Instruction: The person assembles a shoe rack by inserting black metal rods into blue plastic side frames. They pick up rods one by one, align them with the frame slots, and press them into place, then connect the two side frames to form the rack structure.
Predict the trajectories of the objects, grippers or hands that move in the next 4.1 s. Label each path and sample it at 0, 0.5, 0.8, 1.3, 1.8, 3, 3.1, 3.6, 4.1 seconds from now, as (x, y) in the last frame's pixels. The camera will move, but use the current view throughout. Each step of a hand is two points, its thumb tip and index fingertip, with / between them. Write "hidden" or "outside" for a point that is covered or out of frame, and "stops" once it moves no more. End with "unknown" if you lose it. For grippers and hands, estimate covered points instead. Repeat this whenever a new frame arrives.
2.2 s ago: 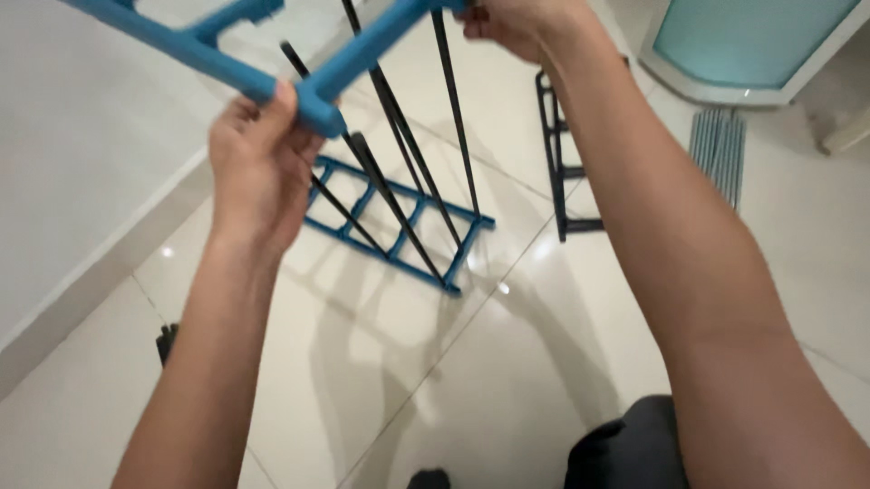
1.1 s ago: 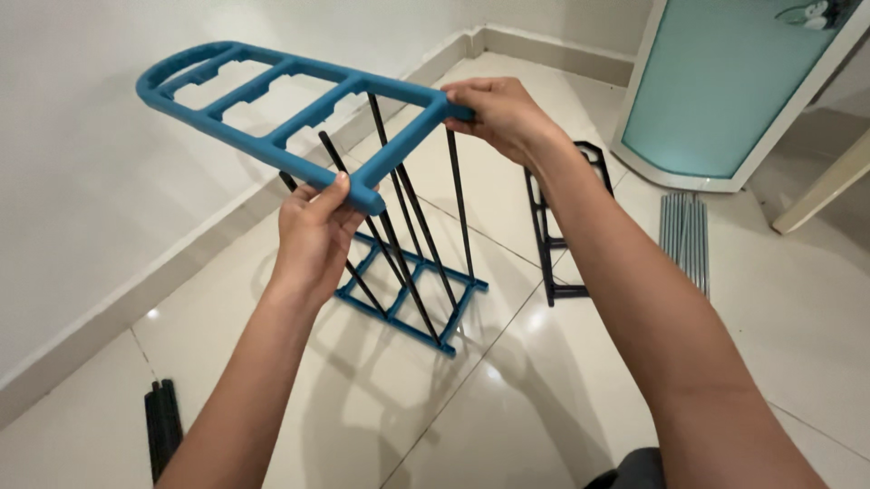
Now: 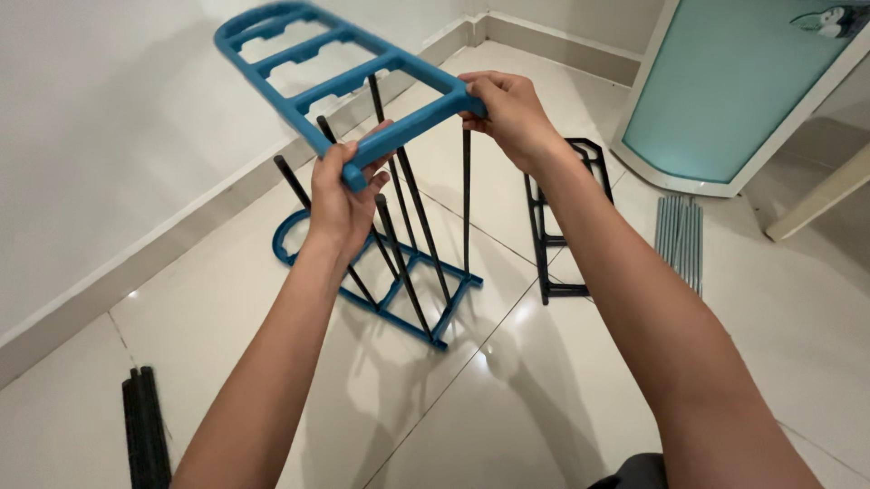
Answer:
blue plastic side frame: (347, 79) (325, 97) (325, 100) (329, 104) (320, 106) (338, 106) (341, 106) (345, 108) (346, 116)
black metal rod: (423, 224) (433, 241) (433, 238) (434, 236) (434, 235) (438, 178) stops
black metal rod: (466, 201) (471, 169) stops
left hand: (349, 142)/(359, 148) (354, 152)/(359, 157) (358, 155)/(354, 169) (361, 165)/(366, 185) (349, 146)/(356, 171) (355, 141)/(383, 184) (356, 140)/(374, 183) (368, 151)/(371, 185) (379, 160)/(376, 187)
right hand: (476, 80)/(459, 83) (398, 165)/(395, 159) (397, 159)/(391, 164) (398, 161)/(390, 164) (404, 153)/(393, 144) (383, 203)/(380, 188) (386, 198)/(381, 183) (390, 197)/(386, 186) (391, 198)/(390, 192)

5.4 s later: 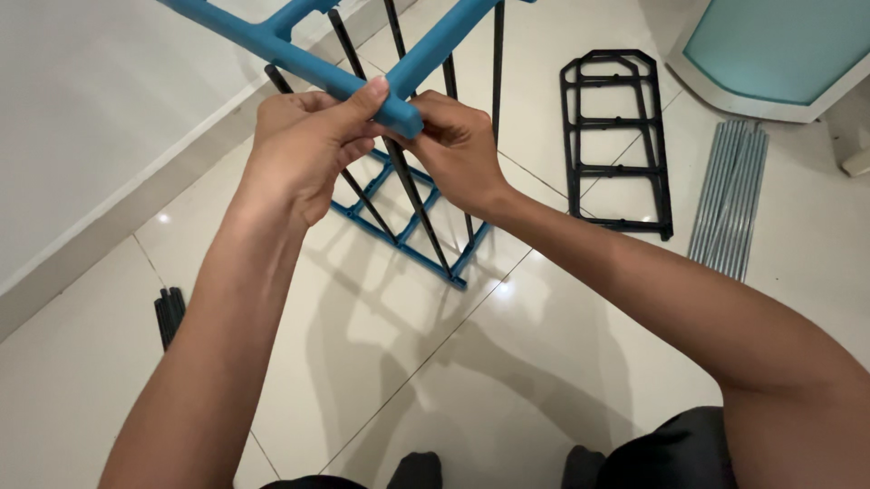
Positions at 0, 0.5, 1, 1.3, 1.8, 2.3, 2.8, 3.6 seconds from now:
blue plastic side frame: (326, 34) (323, 46) (345, 65) (340, 66) (349, 76) (329, 70) (326, 81) (394, 68)
black metal rod: (496, 102) (496, 102) (482, 128) (480, 134) (449, 162) stops
left hand: (374, 82)/(362, 112) (372, 84)/(369, 110) (371, 93)/(367, 112) (357, 95)/(353, 120) (335, 90)/(345, 106) (339, 103)/(350, 110) (319, 120)/(382, 130) (402, 130)/(421, 127)
right hand: (391, 125)/(384, 124) (392, 126)/(384, 123) outside/(499, 10) outside/(487, 16) outside/(487, 5) (420, 36)/(414, 50) (404, 103)/(359, 72) (403, 132)/(410, 84)

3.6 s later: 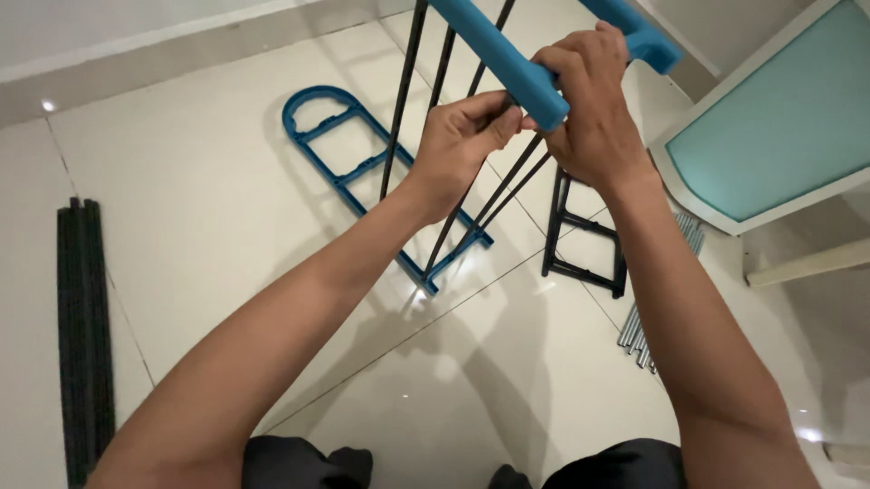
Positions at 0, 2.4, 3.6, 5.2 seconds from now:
blue plastic side frame: (530, 48) (487, 66) (489, 76) (497, 93)
black metal rod: (459, 201) (464, 205) (458, 223) (467, 229)
left hand: (520, 111)/(535, 115) (516, 86)/(494, 134) (512, 95)/(496, 144) (521, 102)/(526, 119)
right hand: (509, 113)/(537, 69) (551, 42)/(552, 17) (612, 16)/(602, 38) (619, 39)/(626, 72)

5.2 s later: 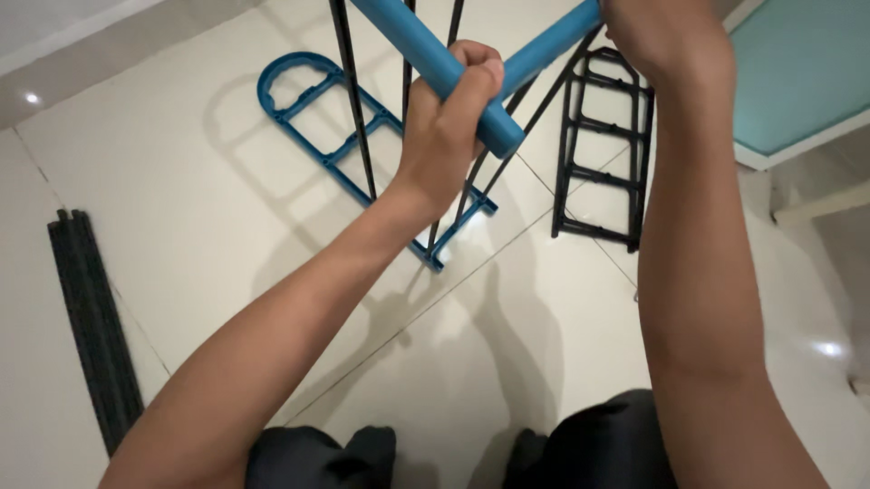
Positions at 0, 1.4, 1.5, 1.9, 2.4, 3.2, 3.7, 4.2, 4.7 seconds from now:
blue plastic side frame: (469, 54) (594, 54) (601, 56) (601, 64) (631, 75) (602, 135) (597, 111) (629, 58) (656, 73)
blue plastic side frame: (360, 143) (338, 149) (337, 149) (338, 150) (228, 49) (135, 76) (207, 123) stops
black metal rod: (436, 217) (492, 170) (491, 166) (508, 163) (453, 175) (367, 211) (376, 203) stops
black metal rod: (483, 156) (529, 130) (528, 127) (539, 128) (479, 101) (377, 173) stops
black metal rod: (538, 113) (540, 94) (536, 89) (547, 90) (470, 104) (387, 138) (380, 134) stops
black metal rod: (353, 95) (390, 97) (393, 96) (419, 113) (443, 152) (364, 205) (369, 204) (357, 189) (367, 194)
black metal rod: (406, 88) (392, 61) (388, 47) (413, 48) (432, 72) (365, 137) (373, 138) stops
black metal rod: (455, 27) (414, 47) (432, 6) (428, 42) (435, 18) (373, 90) stops
left hand: (491, 68)/(499, 87) (354, 167)/(353, 181) (353, 168)/(345, 175) (349, 187)/(318, 187) (249, 119)/(209, 106) (178, 151)/(107, 131) (384, 251)/(387, 238) (499, 211)/(515, 195) (540, 212)/(541, 195)
right hand: outside/(615, 20) (652, 9)/outside (650, 11)/outside (664, 22)/(652, 4) (626, 89)/(629, 76) (508, 143)/(509, 142) (549, 172)/(547, 171) (548, 227)/(559, 192) (550, 184)/(557, 191)

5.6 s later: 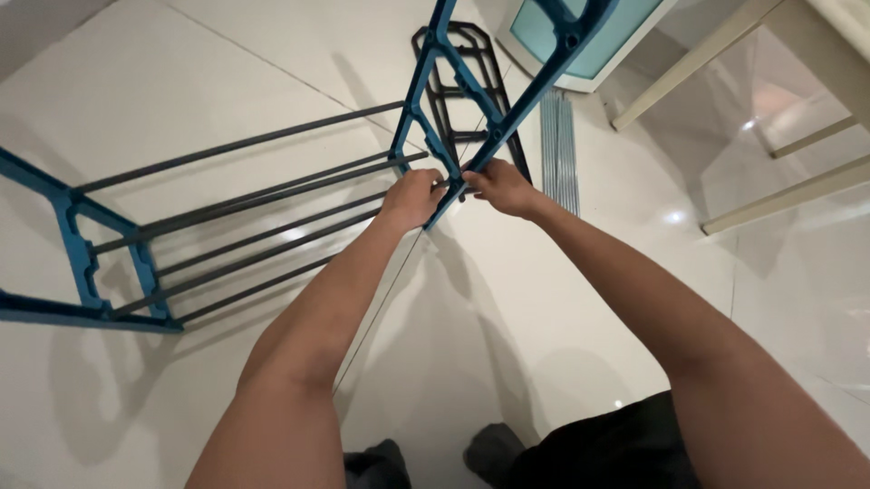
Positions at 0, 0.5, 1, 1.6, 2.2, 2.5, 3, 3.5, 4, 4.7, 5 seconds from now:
blue plastic side frame: (476, 88) (468, 88) (467, 91) (469, 100) (465, 100) (466, 105) (472, 110) (475, 111) (476, 110) (477, 112) (483, 115)
black metal rod: (279, 251) (275, 254) (282, 251) (290, 242) (298, 235) (292, 249) (275, 239) stops
left hand: (441, 190)/(440, 185) (444, 196)/(445, 190) (442, 193)/(436, 194) (445, 191)/(437, 197) (445, 196)/(439, 199) (446, 204)/(436, 208) (427, 178)/(423, 173) (402, 187)/(411, 171) (401, 178)/(409, 168) (409, 170)/(405, 175) (411, 169)/(406, 172)
right hand: (467, 174)/(466, 175) (466, 174)/(460, 176) (465, 182)/(459, 180) (471, 178)/(467, 188) (470, 186)/(463, 188) (473, 194)/(465, 197) (449, 159)/(453, 160) (434, 162)/(436, 174) (436, 159)/(431, 172) (442, 155)/(431, 170) (441, 155)/(430, 170)

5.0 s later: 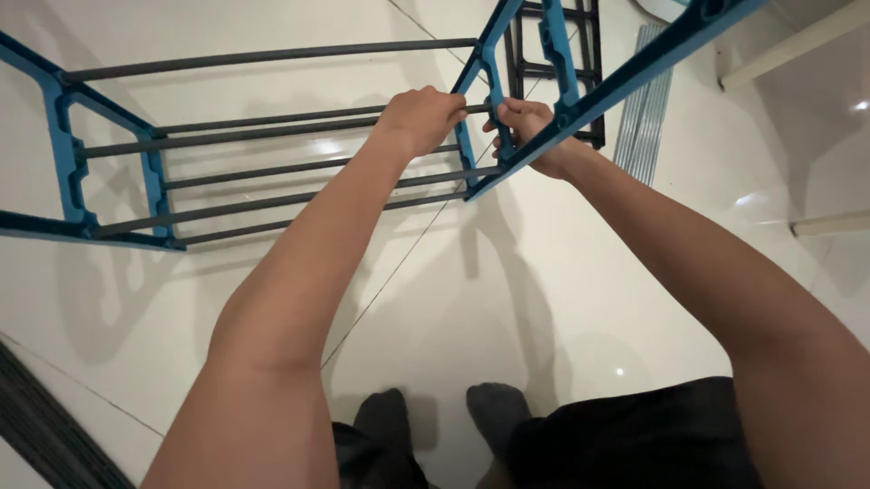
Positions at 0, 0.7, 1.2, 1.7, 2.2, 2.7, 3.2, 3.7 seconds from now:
blue plastic side frame: (560, 61) (558, 60) (551, 65) (550, 69) (552, 73) (544, 70) (547, 75) (549, 84)
black metal rod: (285, 130) (284, 130) (277, 133) (271, 134) (273, 136) (273, 138) (271, 139) (264, 142)
left hand: (462, 114)/(456, 116) (461, 118)/(452, 123) (458, 129)/(454, 127) (467, 126)/(445, 143) (463, 126)/(443, 142) stops
right hand: (502, 103)/(484, 119) (494, 109)/(486, 132) (492, 123)/(487, 137) (486, 124)/(480, 141) (488, 124)/(485, 143) stops

